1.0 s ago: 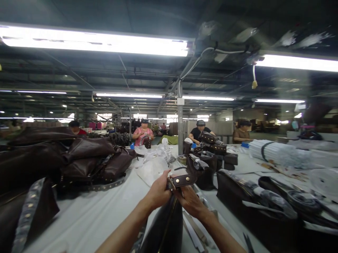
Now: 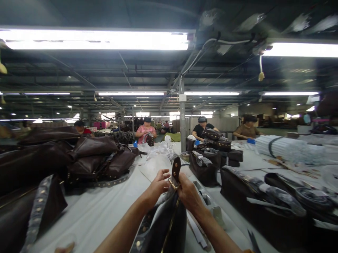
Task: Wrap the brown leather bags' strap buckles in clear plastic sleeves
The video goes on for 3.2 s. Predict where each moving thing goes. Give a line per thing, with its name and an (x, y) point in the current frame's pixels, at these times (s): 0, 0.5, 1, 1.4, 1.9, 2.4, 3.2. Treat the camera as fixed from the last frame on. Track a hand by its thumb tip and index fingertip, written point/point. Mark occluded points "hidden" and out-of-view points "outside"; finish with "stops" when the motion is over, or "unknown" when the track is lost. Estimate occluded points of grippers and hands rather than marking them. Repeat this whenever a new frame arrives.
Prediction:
brown leather bag with studded strap: (168, 226) (167, 228) (164, 231) (165, 238) (157, 238) (143, 195) (147, 215)
left hand: (173, 185)/(172, 174) (171, 189)/(164, 193) (150, 189)/(146, 194) (130, 183)/(127, 181) outside/(136, 236) (110, 189)/(118, 185) (114, 231)/(123, 215)
right hand: (176, 182)/(172, 179) (181, 182)/(175, 170) (183, 167)/(184, 161) (186, 159)/(186, 159) (188, 160)/(186, 160) (201, 176)/(197, 173) (210, 252)/(213, 252)

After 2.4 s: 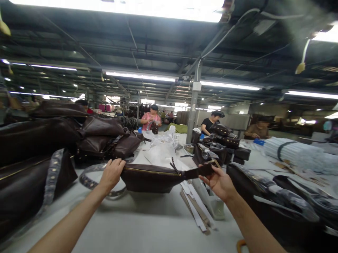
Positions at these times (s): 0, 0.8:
brown leather bag with studded strap: (151, 179) (153, 196)
left hand: (118, 169)/(126, 166) (121, 206)/(129, 193)
right hand: (211, 168)/(208, 164) (211, 236)/(213, 236)

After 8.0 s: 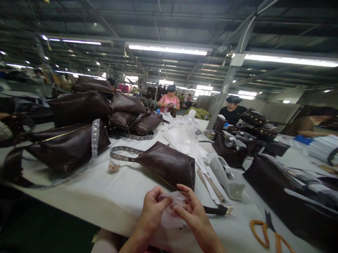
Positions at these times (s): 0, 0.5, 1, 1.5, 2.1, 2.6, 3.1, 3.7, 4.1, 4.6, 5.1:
clear plastic sleeve: (172, 209) (156, 202) (159, 200) (166, 231) (172, 236) (177, 238) (177, 238) (180, 237) (178, 242) stops
clear plastic sleeve: (176, 204) (195, 187) (201, 158) hidden hidden hidden hidden hidden hidden hidden hidden
left hand: (174, 199)/(165, 203) (157, 185)/(156, 193) (162, 187)/(157, 193) (172, 217)/(164, 222) (179, 228)/(169, 231) (181, 224)/(176, 230) (183, 229)/(175, 233) (183, 227)/(176, 232) (182, 226)/(178, 233) (183, 224)/(178, 233) (182, 223)/(176, 232)
right hand: (175, 205)/(178, 186) (193, 181)/(194, 184) (198, 147)/(199, 148) (193, 209)/(193, 215) (187, 205)/(185, 210) (189, 208)/(189, 211) (190, 206)/(190, 209) stops

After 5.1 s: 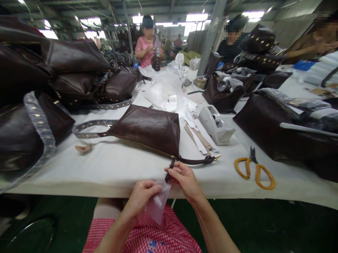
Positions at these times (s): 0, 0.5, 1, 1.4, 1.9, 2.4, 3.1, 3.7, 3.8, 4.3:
clear plastic sleeve: (158, 202) (159, 196) (160, 198) (161, 196) (162, 193) (156, 189) (164, 178) (166, 182) (167, 180) (170, 177)
left hand: (162, 187)/(158, 193) (163, 188)/(155, 192) (163, 185)/(157, 190) (165, 182)/(163, 187) (167, 175)/(165, 181) (169, 176)/(164, 177) (176, 161)/(170, 166) (174, 169)/(171, 163) (175, 166)/(171, 162) (176, 161)/(171, 160)
right hand: (168, 170)/(171, 169) (169, 170)/(171, 169) (168, 170)/(171, 169) (168, 170)/(170, 169) (167, 170)/(169, 169) (180, 162)/(173, 158) (173, 159)/(172, 161) (174, 160)/(172, 161) (176, 161)/(172, 161) (175, 165)/(182, 166)

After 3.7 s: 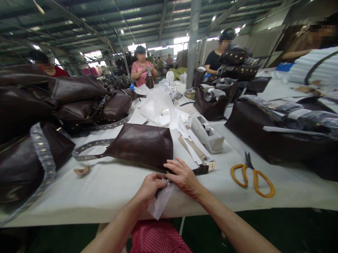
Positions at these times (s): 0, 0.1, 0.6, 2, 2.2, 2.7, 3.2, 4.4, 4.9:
clear plastic sleeve: (161, 200) (162, 197) (166, 193) (163, 181) (162, 181) (164, 182) (164, 184) (160, 188) (162, 183)
left hand: (168, 184)/(166, 179) (169, 181)/(167, 177) (170, 176)/(166, 175) (165, 176)/(161, 171) (164, 177)/(161, 172) (162, 177)/(161, 174) (164, 176)/(163, 179) (165, 184)/(164, 181) (164, 183)/(165, 180)
right hand: (168, 174)/(166, 176) (170, 176)/(167, 177) (169, 180)/(177, 180) (170, 170)/(172, 167) (171, 170)/(174, 165) (167, 170)/(168, 183) stops

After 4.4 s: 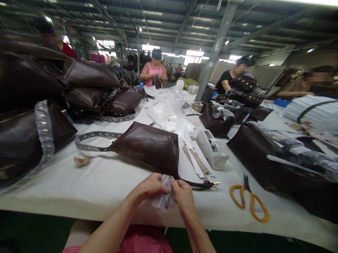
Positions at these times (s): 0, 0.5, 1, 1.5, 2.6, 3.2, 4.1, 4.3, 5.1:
clear plastic sleeve: (163, 193) (165, 189) (170, 188) (167, 197) (171, 194) (173, 193) (169, 190) (170, 191) (173, 183)
left hand: (170, 191)/(169, 187) (168, 190)/(169, 186) (168, 191)/(170, 189) (171, 188)/(167, 182) (177, 182)/(171, 184) (175, 183)/(170, 182) (166, 183)/(166, 184) (173, 185)/(172, 192) (172, 185)/(173, 188)

